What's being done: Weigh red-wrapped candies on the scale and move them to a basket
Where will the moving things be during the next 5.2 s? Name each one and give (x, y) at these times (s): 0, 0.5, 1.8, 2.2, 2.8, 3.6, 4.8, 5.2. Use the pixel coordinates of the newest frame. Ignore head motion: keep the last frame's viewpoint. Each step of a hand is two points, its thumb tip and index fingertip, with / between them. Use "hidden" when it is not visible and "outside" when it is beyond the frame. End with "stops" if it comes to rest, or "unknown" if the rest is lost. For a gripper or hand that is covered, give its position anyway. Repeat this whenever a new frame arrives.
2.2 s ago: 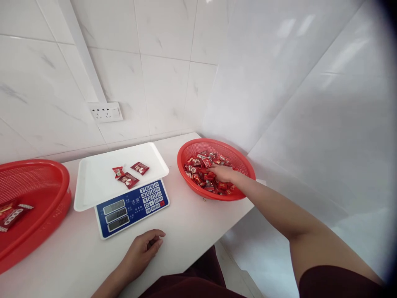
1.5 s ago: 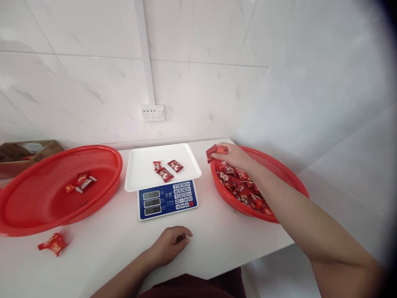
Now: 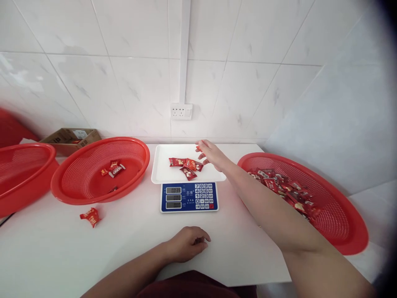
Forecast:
orange-red wrapped candy: (198, 148) (212, 169) (180, 166) stops
right hand: (199, 141)/(195, 145) (212, 157)/(208, 163) (287, 188)/(281, 180) (282, 181)/(279, 181) (273, 188)/(275, 194) unknown

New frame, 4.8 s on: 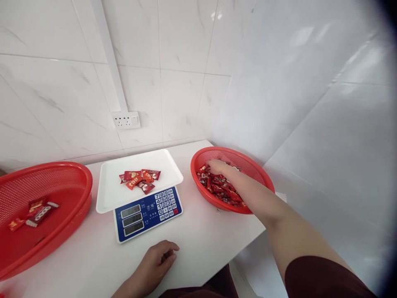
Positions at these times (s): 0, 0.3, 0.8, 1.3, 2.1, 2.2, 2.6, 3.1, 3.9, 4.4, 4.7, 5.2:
empty red plastic basket: hidden hidden hidden outside outside outside outside outside (24, 215) outside stops
dark red candy packet: hidden hidden (213, 158) (179, 225) (181, 235) (179, 239) (175, 253) (173, 248) (172, 249) (171, 250) (173, 246) (171, 246)
red candy packet with gold label: hidden hidden hidden (192, 253) (198, 261) (197, 263) (196, 269) (195, 267) (194, 267) (191, 265) stops
dark red candy packet: hidden hidden hidden (156, 224) (137, 169) (137, 169) (137, 169) (137, 169) (137, 169) (137, 169) (139, 169) (141, 170)
left hand: (174, 254)/(180, 252) (174, 254)/(180, 252) (176, 257)/(181, 251) (157, 225)/(158, 215) (139, 198)/(141, 194) (158, 226)/(159, 215) (176, 247)/(180, 237) (25, 219)/(6, 222) (75, 222)/(73, 221) (106, 202)/(102, 186) (144, 175)/(145, 167) (146, 171)/(140, 171)
right hand: (206, 169)/(206, 167) (202, 171)/(204, 168) (210, 163)/(208, 164) (172, 231)/(169, 231) (175, 239)/(175, 245) (174, 245)/(175, 250) (172, 260)/(174, 263) (171, 254)/(174, 258) (170, 258)/(172, 259) (170, 261)/(172, 259) (170, 255)/(173, 255) (168, 253)/(172, 255)

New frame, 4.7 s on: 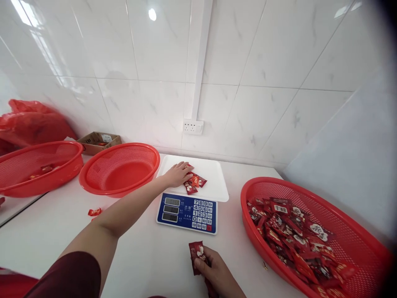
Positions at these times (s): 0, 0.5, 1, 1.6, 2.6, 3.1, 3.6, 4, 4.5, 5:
dark red candy packet: (197, 255) (196, 254) (197, 253) (196, 253) (198, 253) (199, 251) (196, 249) (200, 243) (193, 230) (202, 234)
red candy packet with gold label: (210, 290) (208, 287) (209, 286) (212, 291) hidden hidden hidden hidden (211, 265) (205, 248)
red-wrapped candy: (184, 172) (187, 171) (163, 148) hidden hidden hidden hidden hidden hidden hidden
orange-red wrapped candy: (195, 180) (195, 180) (195, 180) (195, 180) (202, 180) (189, 162) hidden hidden hidden hidden
orange-red wrapped candy: (184, 177) (187, 174) (163, 150) hidden hidden hidden hidden hidden hidden hidden
dark red candy packet: (190, 169) (191, 170) (165, 147) hidden hidden hidden hidden hidden hidden hidden
dark red candy packet: (190, 188) (190, 188) (190, 188) (190, 188) (195, 186) (185, 171) hidden hidden hidden hidden
dark red candy packet: (202, 182) (202, 182) (202, 182) (202, 182) (201, 181) (190, 162) hidden hidden hidden hidden
left hand: (192, 175)/(194, 169) (195, 173)/(189, 170) (170, 149)/(164, 152) (191, 175)/(191, 165) (208, 184)/(201, 180) (195, 163)/(187, 164) (160, 159)/(158, 157) (202, 252)/(206, 231) (194, 221)/(195, 223) (215, 252)/(210, 239)
right hand: (192, 261)/(194, 264) (192, 258)/(194, 263) (192, 258)/(194, 262) (192, 256)/(196, 263) (194, 256)/(194, 259) (195, 255)/(193, 258) (194, 255)/(192, 256) (196, 247)/(191, 248) (204, 225)/(198, 225) (210, 210)/(203, 206)

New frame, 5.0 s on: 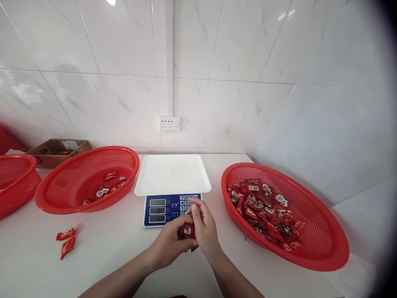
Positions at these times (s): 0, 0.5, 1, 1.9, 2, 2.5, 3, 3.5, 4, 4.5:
dark red candy packet: (188, 230) (167, 173) (158, 171) stops
red candy packet with gold label: (194, 242) (173, 177) (168, 177) stops
left hand: (203, 244)/(198, 232) (175, 177)/(173, 171) (165, 172)/(163, 160) (180, 236)/(183, 231) (182, 236)/(185, 231) (181, 243)/(184, 237) (181, 241)/(184, 236) (180, 241)/(183, 235) (181, 246)/(185, 239) (182, 249)/(188, 243)
right hand: (194, 204)/(188, 202) (210, 206)/(206, 194) (254, 202)/(251, 190) (273, 195)/(270, 195) (272, 196)/(268, 195) (277, 214)/(273, 203) (292, 231)/(270, 207) (290, 217)/(281, 212) (287, 228)/(278, 218) (251, 218)/(251, 205)

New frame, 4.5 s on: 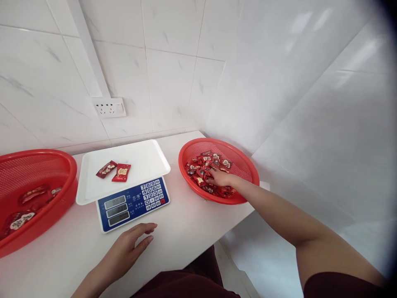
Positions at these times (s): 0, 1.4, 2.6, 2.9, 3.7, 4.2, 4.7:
red candy with white label: hidden hidden hidden hidden (203, 165) (190, 169) (145, 214)
left hand: (151, 236)/(156, 228) (153, 243)/(159, 236) (152, 239)/(156, 230) (154, 238)/(158, 231) (159, 240)/(161, 232) (157, 235)/(161, 229) (149, 213)/(146, 205)
right hand: (206, 183)/(206, 173) (136, 156)/(135, 154) (158, 154)/(151, 143) (202, 171)/(198, 166) (205, 164)/(202, 164) (195, 167)/(190, 167) (156, 206)/(148, 196)

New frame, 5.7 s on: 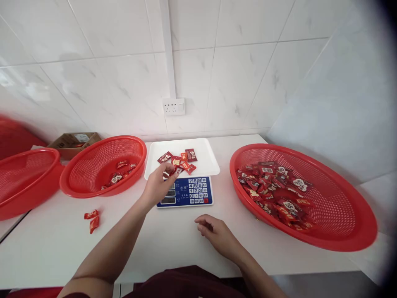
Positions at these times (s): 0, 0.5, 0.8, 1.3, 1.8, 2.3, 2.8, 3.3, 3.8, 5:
red candy with white label: (167, 173) (170, 156) (181, 154) stops
left hand: (178, 174)/(176, 171) (172, 157)/(170, 151) (177, 162)/(176, 154) (181, 187)/(184, 184) (202, 239)/(203, 243) (200, 235)/(202, 239) (201, 238)/(205, 237) stops
right hand: (199, 227)/(194, 224) (200, 229)/(195, 224) (200, 226)/(195, 223) (200, 226)/(196, 224) (199, 225)/(199, 230) (201, 226)/(195, 225) (262, 200)/(248, 193) (270, 192)/(266, 191) (274, 191)/(267, 176) (270, 177)/(264, 177)

